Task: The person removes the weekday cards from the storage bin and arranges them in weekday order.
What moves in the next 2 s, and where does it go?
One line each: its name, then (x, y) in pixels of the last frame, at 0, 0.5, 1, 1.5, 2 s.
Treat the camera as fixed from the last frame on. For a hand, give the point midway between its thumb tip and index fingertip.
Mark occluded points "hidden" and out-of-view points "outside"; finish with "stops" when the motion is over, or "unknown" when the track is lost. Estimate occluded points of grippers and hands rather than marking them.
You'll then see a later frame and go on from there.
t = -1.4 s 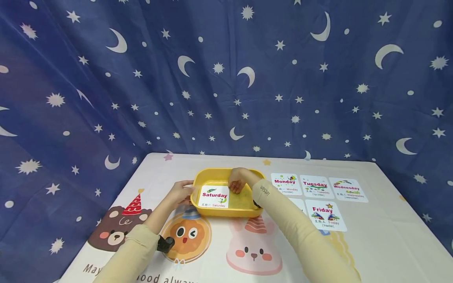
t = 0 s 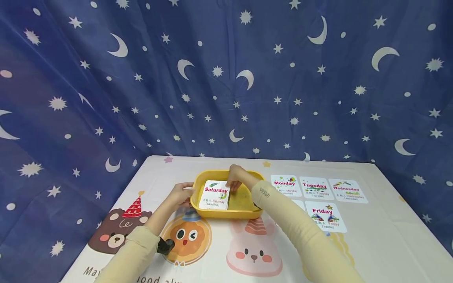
Saturday card: (214, 195) (218, 189) (221, 185) (227, 183) (250, 182)
right hand: (227, 183) (226, 180) (227, 177) (234, 173) (257, 171)

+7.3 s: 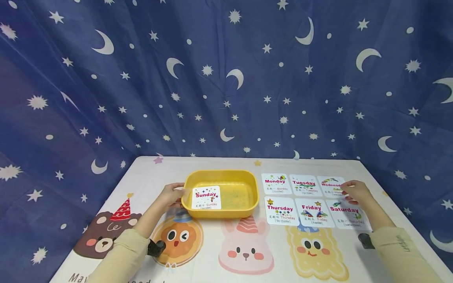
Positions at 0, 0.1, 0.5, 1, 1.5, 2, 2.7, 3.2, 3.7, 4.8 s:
Sunday card: (206, 197) (206, 197) (206, 197) (206, 197) (206, 197) (206, 197) (206, 197) (206, 197) (205, 199) (209, 188)

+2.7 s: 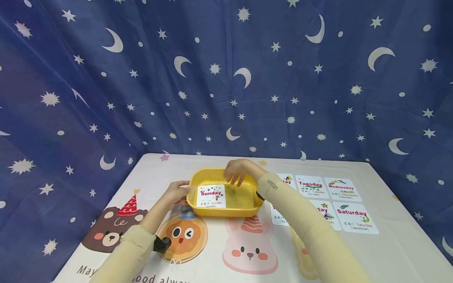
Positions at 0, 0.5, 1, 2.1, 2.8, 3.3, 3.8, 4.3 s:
Sunday card: (211, 196) (211, 196) (210, 197) (215, 187) (225, 181) (242, 179) (262, 196) (283, 212)
right hand: (223, 176) (222, 182) (221, 185) (221, 177) (232, 170) (251, 168) (270, 185) (290, 199)

